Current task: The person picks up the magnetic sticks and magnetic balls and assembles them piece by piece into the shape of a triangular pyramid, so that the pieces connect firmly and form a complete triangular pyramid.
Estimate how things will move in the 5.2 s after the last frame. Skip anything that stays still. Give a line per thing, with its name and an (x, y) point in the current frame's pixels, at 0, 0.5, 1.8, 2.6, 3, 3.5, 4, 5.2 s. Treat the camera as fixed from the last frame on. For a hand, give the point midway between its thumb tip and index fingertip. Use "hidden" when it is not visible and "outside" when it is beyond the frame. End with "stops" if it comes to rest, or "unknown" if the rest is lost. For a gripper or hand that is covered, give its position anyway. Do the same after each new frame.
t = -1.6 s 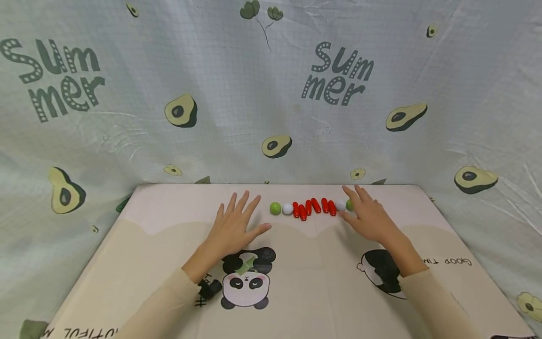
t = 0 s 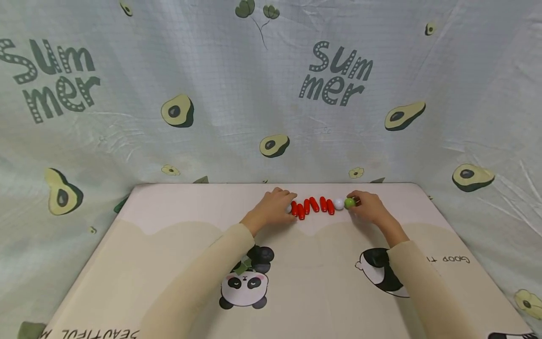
green magnetic ball: (350, 202) (350, 205) (350, 213) (318, 238) (303, 248) (295, 250) (287, 257) (283, 257)
red magnetic stick: (295, 209) (295, 210) (287, 221) (264, 247) (265, 252) (264, 258) (267, 264) (269, 261)
left hand: (292, 207) (292, 210) (286, 222) (265, 242) (261, 256) (261, 263) (262, 267) (263, 262)
right hand: (345, 203) (346, 205) (345, 213) (314, 238) (299, 248) (291, 251) (282, 257) (280, 255)

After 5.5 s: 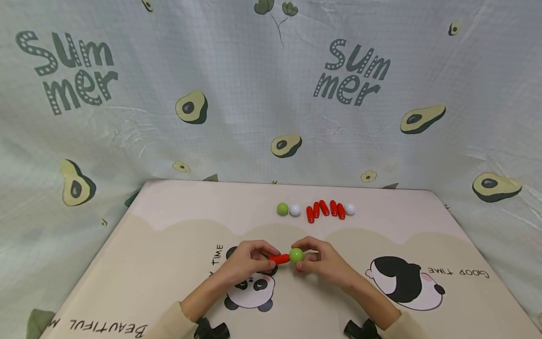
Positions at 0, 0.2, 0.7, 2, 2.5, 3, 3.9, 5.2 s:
green magnetic ball: (283, 209) (283, 209) (283, 209) (283, 209) (283, 209) (283, 209) (279, 208) (268, 244)
left hand: (274, 260) (274, 260) (273, 258) (261, 241) (266, 213) (279, 206) (276, 208) (264, 242)

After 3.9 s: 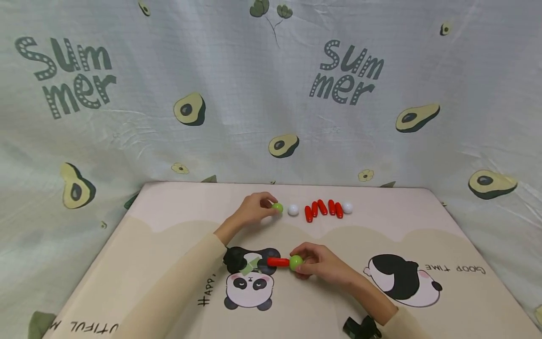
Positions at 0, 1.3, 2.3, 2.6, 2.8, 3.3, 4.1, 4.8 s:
green magnetic ball: (278, 208) (267, 243) (263, 255) stops
left hand: (274, 208) (263, 241) (259, 253) (263, 252) (263, 253) (263, 255) (263, 259) (264, 259)
right hand: (290, 261) (290, 262) (291, 261) (291, 260) (292, 258) (293, 259) (293, 259) (308, 234)

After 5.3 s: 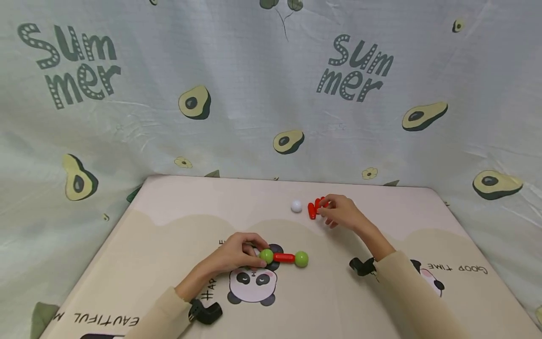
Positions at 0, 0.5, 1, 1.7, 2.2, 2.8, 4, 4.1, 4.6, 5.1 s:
red magnetic stick: (312, 211) (312, 211) (310, 209) (311, 214) (309, 215) (302, 224) (298, 238) stops
white magnetic ball: (296, 206) (296, 206) (296, 206) (300, 207) (298, 208) (293, 214) (287, 227) stops
right hand: (315, 209) (309, 210) (307, 212) (311, 216) (308, 218) (299, 226) (293, 239) stops

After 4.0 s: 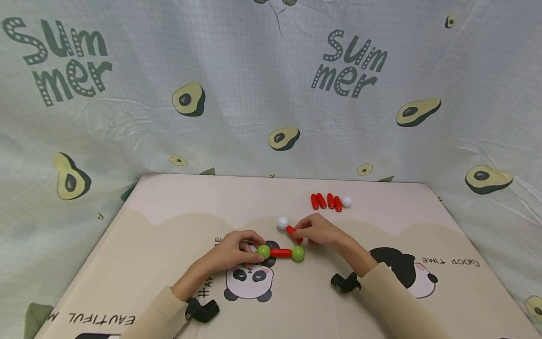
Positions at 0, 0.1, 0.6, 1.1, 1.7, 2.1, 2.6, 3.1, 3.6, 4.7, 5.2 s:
red magnetic stick: (314, 202) (314, 202) (314, 202) (314, 202) (314, 202) (314, 202) (314, 198) (304, 205) (303, 210) (274, 231) (273, 232)
right hand: (290, 235) (289, 236) (287, 237) (286, 236) (287, 238) (296, 220) (311, 204) (307, 208) (306, 213) (273, 226) (270, 226)

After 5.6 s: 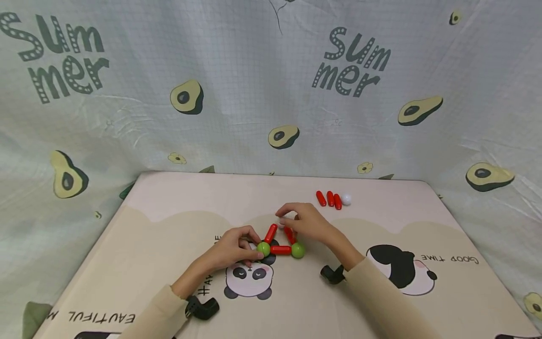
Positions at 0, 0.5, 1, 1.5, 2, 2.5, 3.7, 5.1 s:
right hand: (275, 220) (288, 228) (287, 236) (288, 233) (287, 232) (286, 234) (308, 212) (316, 201)

